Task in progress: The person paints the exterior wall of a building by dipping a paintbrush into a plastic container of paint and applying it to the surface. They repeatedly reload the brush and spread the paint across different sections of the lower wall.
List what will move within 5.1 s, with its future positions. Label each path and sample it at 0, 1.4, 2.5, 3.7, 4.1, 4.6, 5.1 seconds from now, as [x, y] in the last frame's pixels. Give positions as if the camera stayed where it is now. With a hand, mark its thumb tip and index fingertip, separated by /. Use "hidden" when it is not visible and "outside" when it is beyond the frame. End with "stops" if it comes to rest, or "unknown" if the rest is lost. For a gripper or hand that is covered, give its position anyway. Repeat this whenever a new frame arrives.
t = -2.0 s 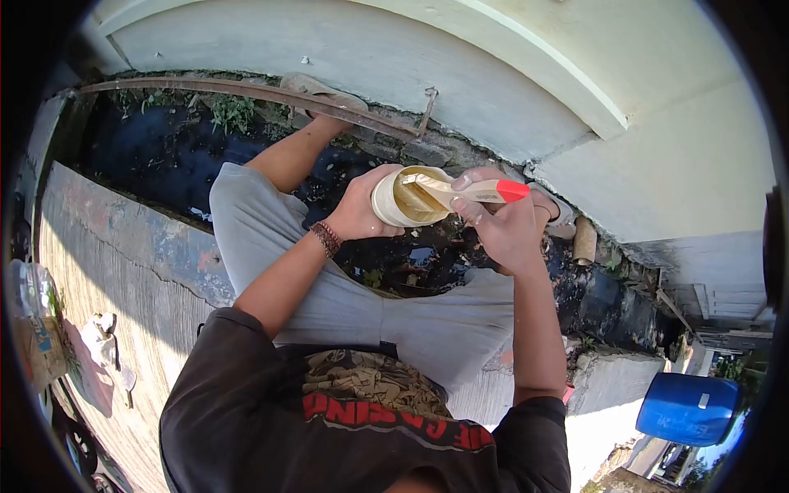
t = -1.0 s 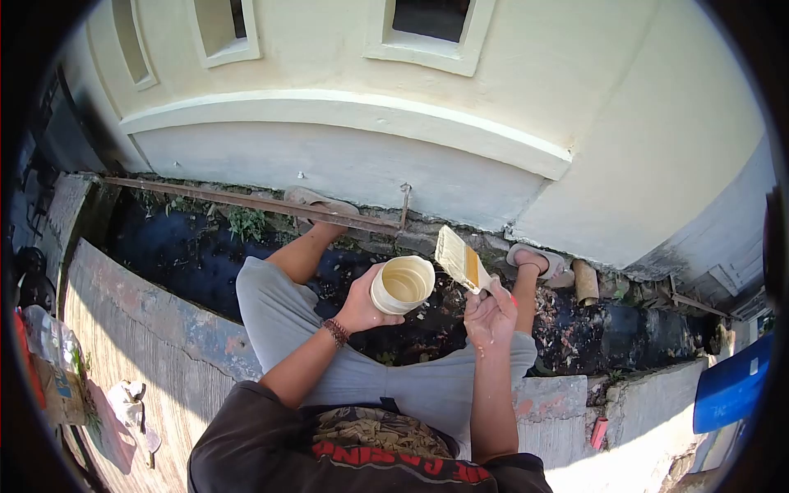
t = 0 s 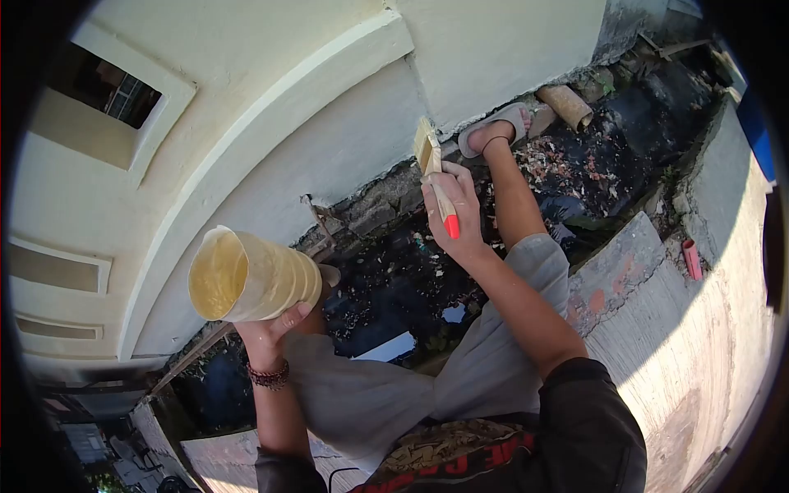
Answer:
cream plastic paint container: [253, 276] [256, 288] [295, 270] [302, 262] [295, 270] stops
wooden paintbrush with red tip: [435, 176] [398, 107] [420, 104] [426, 132] [411, 85] [431, 141] [433, 156]
left hand: [308, 309]/[261, 258] [301, 305]/[256, 261] [341, 300]/[274, 239] [351, 289]/[288, 233] [343, 294]/[283, 242] [345, 304]/[283, 240] [346, 299]/[285, 236]
right hand: [427, 186]/[430, 176] [392, 121]/[388, 107] [426, 112]/[431, 106] [428, 134]/[434, 134] [401, 85]/[407, 81] [425, 139]/[431, 136] [435, 157]/[439, 158]

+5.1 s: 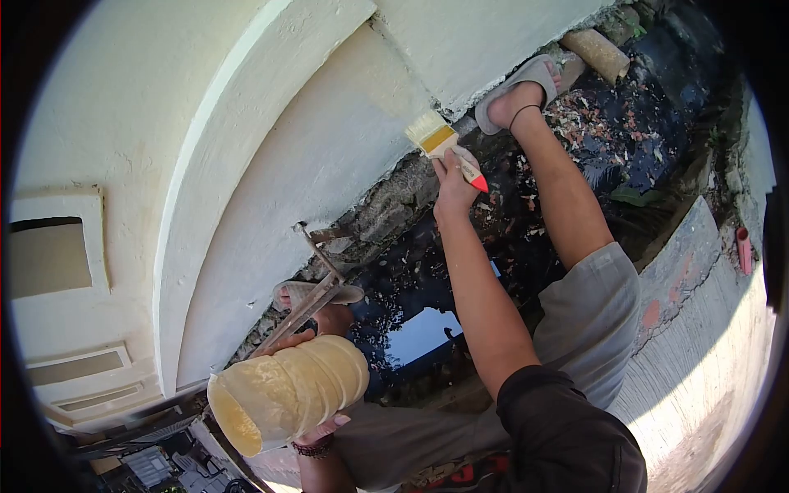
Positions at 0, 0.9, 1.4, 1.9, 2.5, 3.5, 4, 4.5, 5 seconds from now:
wooden paintbrush with red tip: [445, 148] [398, 82] [403, 97] [409, 98] [423, 116] [454, 155] [443, 139] [444, 142] [422, 112]
right hand: [449, 150]/[454, 148] [408, 95]/[418, 84] [401, 102]/[414, 92] [399, 101]/[409, 94] [414, 119]/[424, 114] [458, 159]/[462, 154] [439, 136]/[444, 132] [435, 134]/[443, 130] [418, 120]/[426, 112]

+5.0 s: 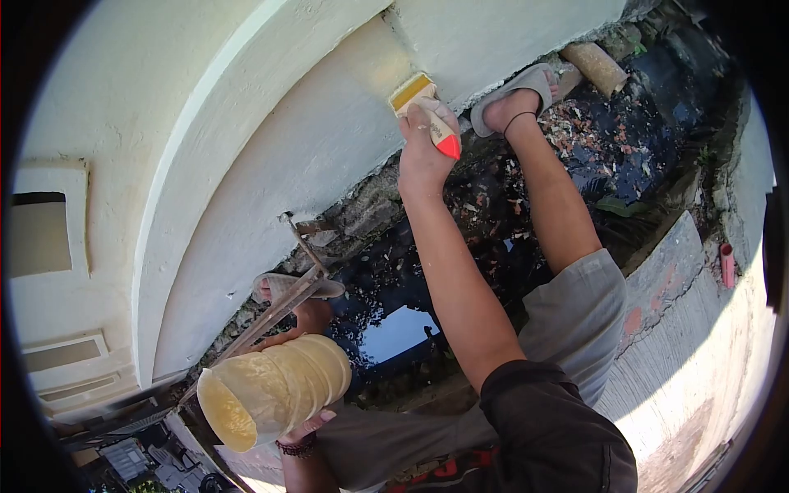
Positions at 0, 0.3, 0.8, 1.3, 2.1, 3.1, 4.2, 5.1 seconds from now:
cream plastic paint container: [272, 389] [266, 399] [259, 401] [252, 414] [234, 404] [252, 436] [256, 429] [264, 432]
wooden paintbrush with red tip: [423, 108] [427, 120] [424, 136] [404, 108] outside outside outside outside
left hand: [329, 414]/[254, 344] [328, 428]/[245, 347] [313, 425]/[243, 351] [304, 438]/[241, 365] [284, 434]/[218, 394] [293, 435]/[222, 411] [293, 425]/[221, 412] [286, 431]/[215, 409]
right hand: [418, 116]/[427, 109] [413, 126]/[421, 114] [418, 151]/[417, 139] [401, 131]/[398, 114] unknown

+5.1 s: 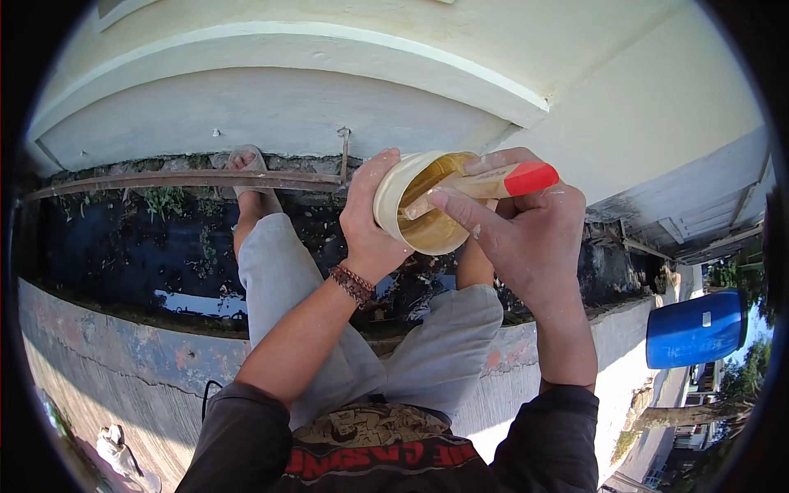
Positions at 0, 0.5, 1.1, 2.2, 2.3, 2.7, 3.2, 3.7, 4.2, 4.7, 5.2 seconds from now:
cream plastic paint container: [425, 201] [431, 204] [437, 215] [438, 185] [438, 184] [437, 190] [442, 210] [443, 193] [439, 203] [429, 199] [359, 187]
wooden paintbrush with red tip: [469, 189] [484, 195] [471, 230] [485, 218] [486, 217] [502, 203] [503, 201] [497, 216] [512, 209] [548, 199] [465, 194]
left hand: [437, 212]/[396, 158] [441, 215]/[401, 159] [443, 218]/[414, 163] [436, 224]/[420, 159] [433, 226]/[420, 159] [426, 223]/[415, 163] [426, 234]/[430, 175] [436, 243]/[429, 171] [426, 239]/[426, 178] [420, 246]/[420, 177] [391, 249]/[359, 174]
right hand: [441, 197]/[474, 175] [460, 201]/[487, 182] [475, 237]/[472, 216] [487, 242]/[487, 215] [482, 241]/[487, 215] [495, 219]/[502, 199] [520, 199]/[523, 174] [501, 243]/[506, 223] [524, 220]/[536, 195] [573, 218]/[577, 200] [470, 207]/[471, 204]

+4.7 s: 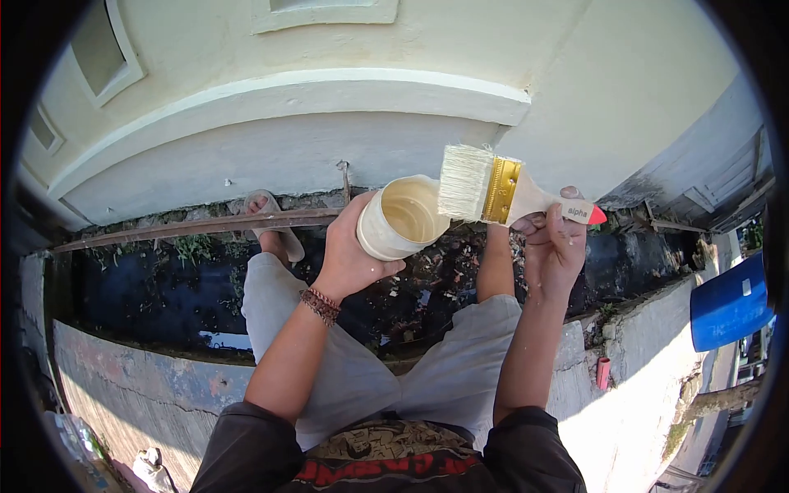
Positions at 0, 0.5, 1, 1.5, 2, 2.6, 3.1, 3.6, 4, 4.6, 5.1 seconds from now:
cream plastic paint container: [403, 218] [334, 218] [344, 232] [348, 232] [351, 232] [351, 234] [351, 234] [351, 237] [350, 237] [357, 239] [360, 235]
wooden paintbrush with red tip: [518, 195] [464, 205] [472, 151] [458, 166] [443, 204] [444, 202] [448, 197] [462, 168] [454, 175] [442, 205] [435, 214]
left hand: [403, 265]/[390, 199] [373, 271]/[337, 205] [375, 271]/[345, 215] [381, 270]/[347, 214] [386, 273]/[353, 217] [381, 273]/[355, 217] [385, 273]/[353, 218] [381, 276]/[359, 219] [379, 278]/[356, 221] [389, 279]/[354, 215] [393, 274]/[353, 211]
right hand: [548, 209]/[552, 189] [470, 217]/[473, 215] [472, 163]/[475, 163] [459, 179]/[460, 180] [445, 207]/[448, 209] [445, 205]/[446, 206] [449, 201]/[450, 202] [459, 167]/[463, 166] [454, 184]/[456, 184] [442, 205]/[445, 207] [435, 215]/[437, 216]

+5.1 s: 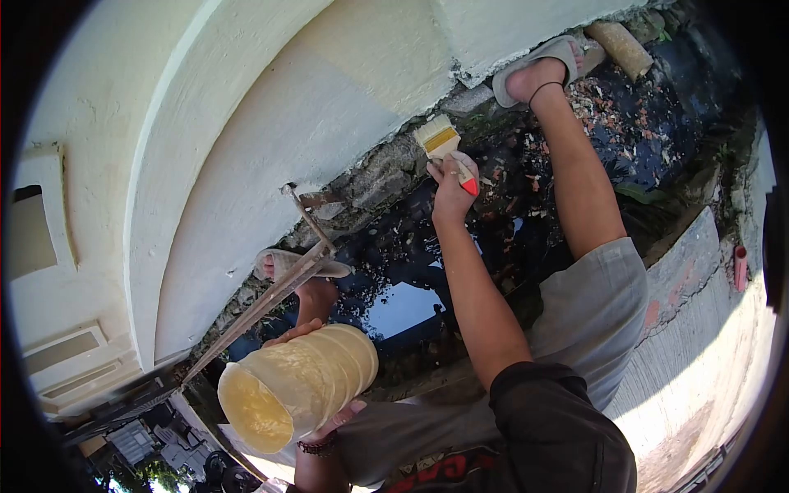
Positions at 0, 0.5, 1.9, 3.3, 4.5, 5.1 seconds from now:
cream plastic paint container: [296, 385] [297, 385] [289, 388] [263, 380] [258, 439] [259, 447]
wooden paintbrush with red tip: [445, 150] [448, 141] [382, 115] [299, 351] outside outside
left hand: [366, 405]/[281, 333] [365, 402]/[284, 330] [355, 413]/[285, 337] [315, 405]/[238, 373] [280, 424]/[203, 420] [269, 437]/[200, 420]
right hand: [445, 153]/[450, 150] [449, 143]/[455, 140] [384, 125]/[393, 121] [413, 453]/[399, 375] outside outside

